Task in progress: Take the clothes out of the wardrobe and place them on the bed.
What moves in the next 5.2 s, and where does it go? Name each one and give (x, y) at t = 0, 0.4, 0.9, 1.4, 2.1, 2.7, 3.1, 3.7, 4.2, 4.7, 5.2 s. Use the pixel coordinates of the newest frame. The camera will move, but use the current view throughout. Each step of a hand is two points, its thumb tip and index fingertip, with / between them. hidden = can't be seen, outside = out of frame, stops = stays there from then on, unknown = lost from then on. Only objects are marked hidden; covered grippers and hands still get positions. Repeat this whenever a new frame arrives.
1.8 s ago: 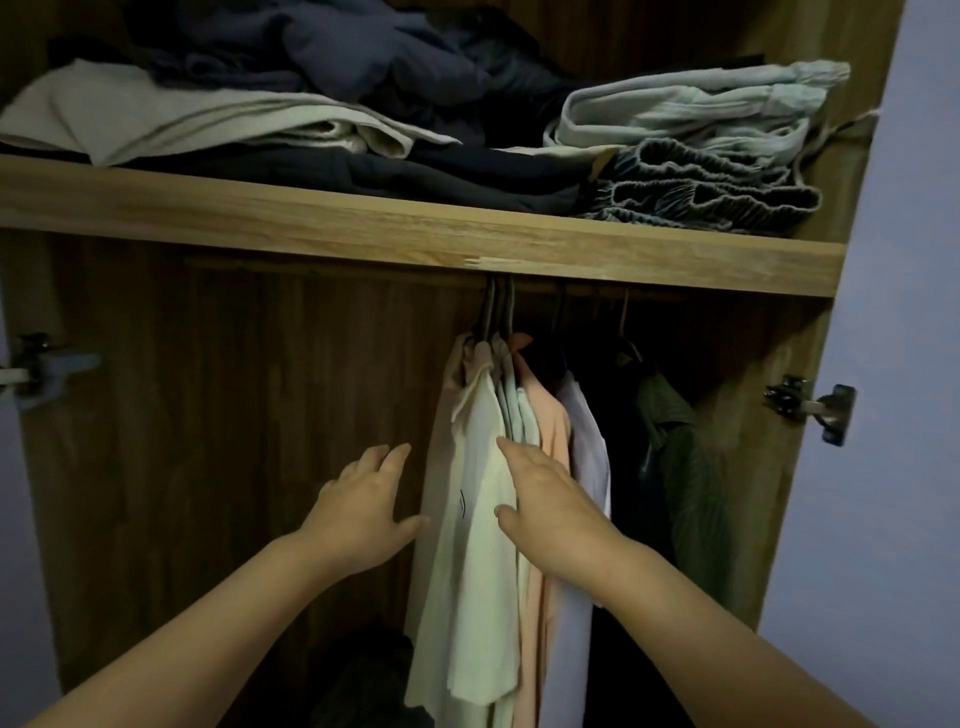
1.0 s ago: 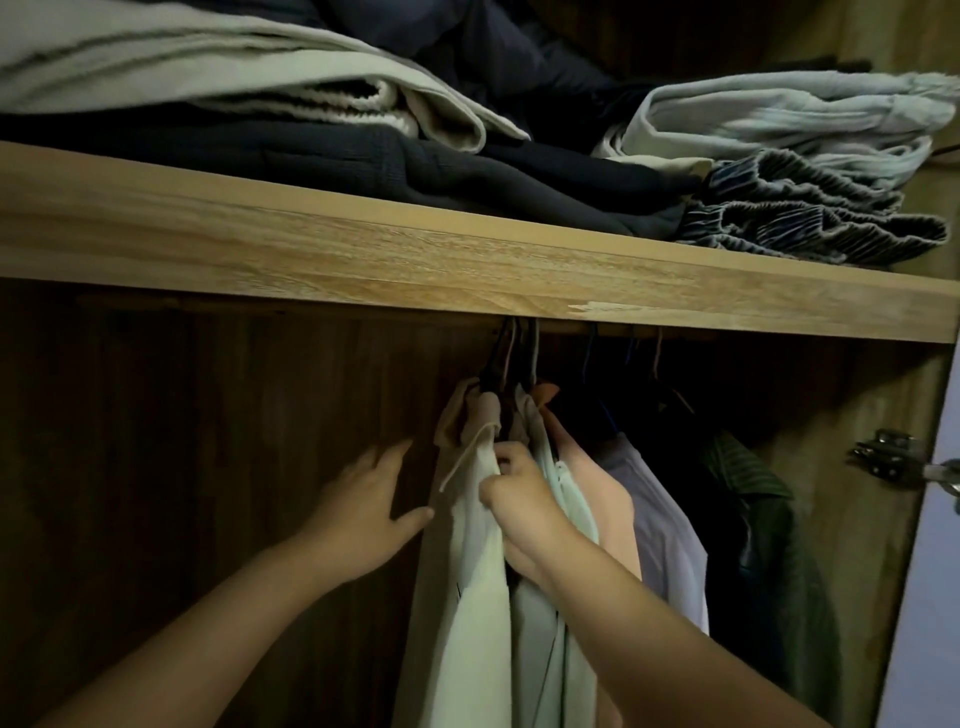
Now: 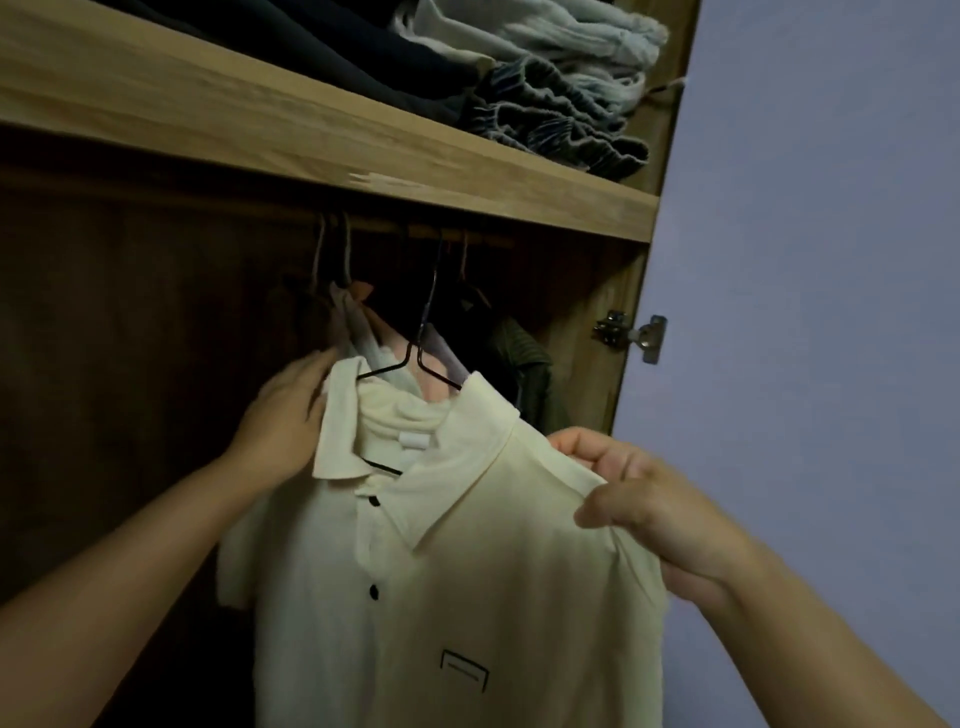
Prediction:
cream polo shirt on black hanger: (442, 593) outside outside hidden hidden hidden hidden hidden hidden hidden hidden
left hand: (329, 385)/(333, 355) (554, 474)/(541, 491) outside outside unknown
right hand: (579, 531)/(526, 482) outside outside unknown

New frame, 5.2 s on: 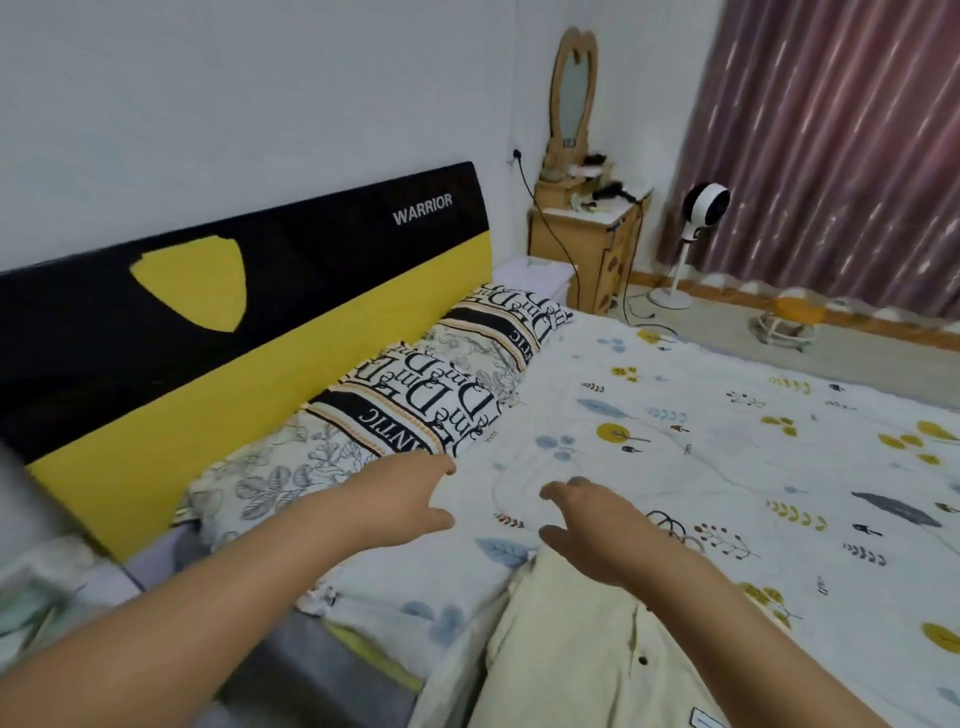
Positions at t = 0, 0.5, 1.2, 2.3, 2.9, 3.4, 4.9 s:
left hand: (460, 510)/(461, 454) outside unknown
right hand: (538, 517)/(538, 484) (125, 614)/(126, 535) unknown

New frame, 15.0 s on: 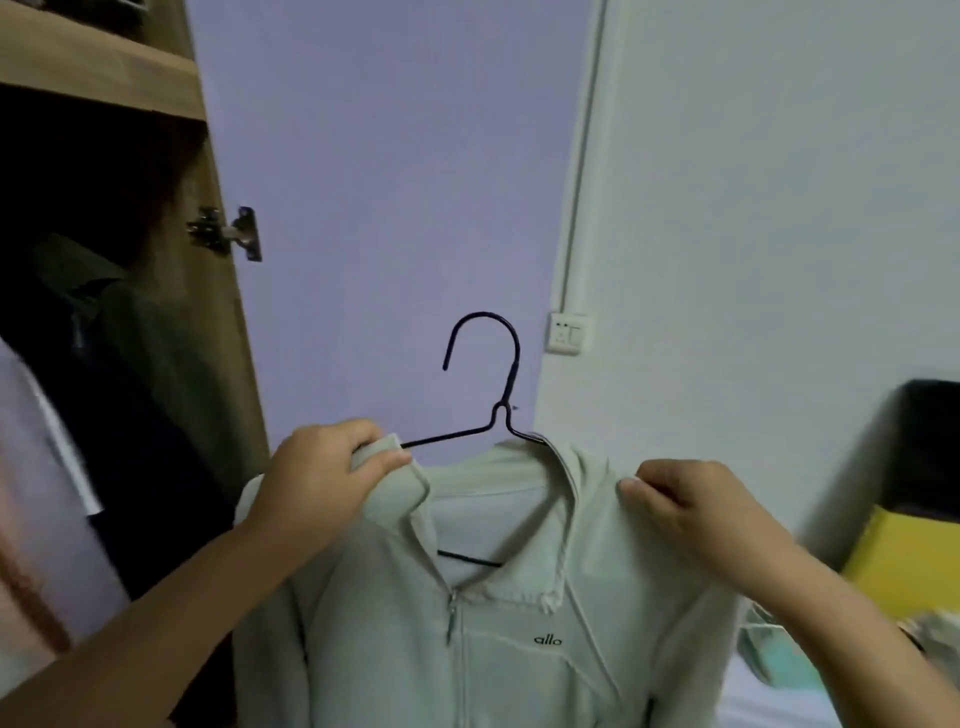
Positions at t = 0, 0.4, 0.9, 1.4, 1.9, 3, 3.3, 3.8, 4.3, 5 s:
pale green zip jacket on black hanger: (473, 615) (630, 693) outside hidden hidden hidden outside outside outside hidden
left hand: (418, 447)/(377, 475) (629, 485)/(598, 488) outside unknown
right hand: (613, 477)/(668, 508) (901, 624)/outside unknown

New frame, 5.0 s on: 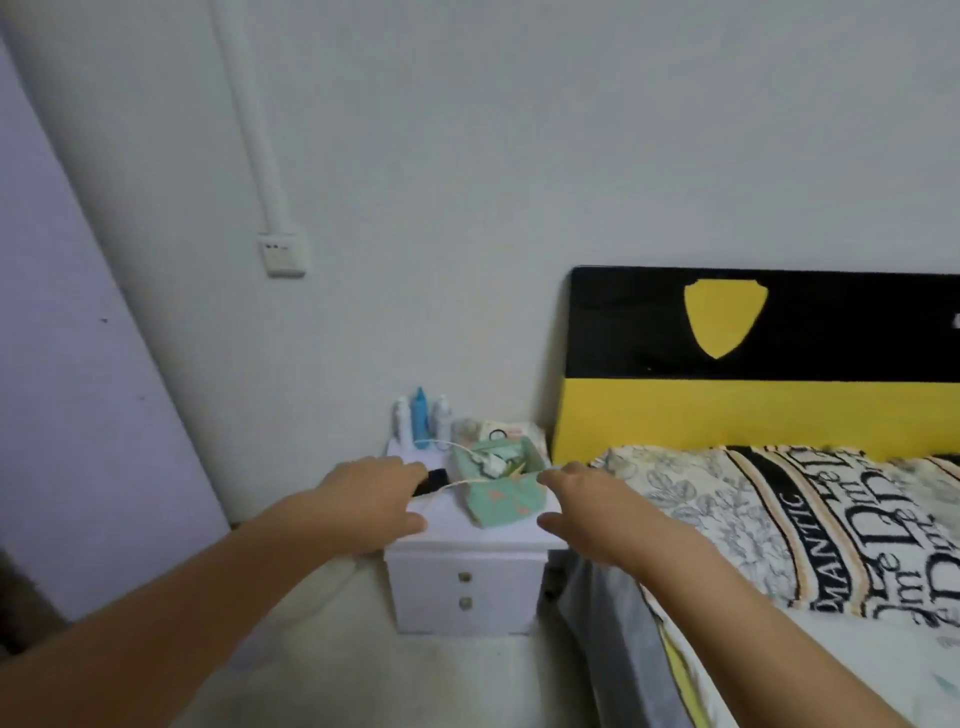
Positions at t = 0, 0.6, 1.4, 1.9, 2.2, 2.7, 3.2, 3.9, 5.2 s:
left hand: (431, 510)/(426, 472) outside outside outside outside unknown
right hand: (535, 510)/(538, 480) (154, 495)/(152, 463) outside outside outside outside outside outside outside

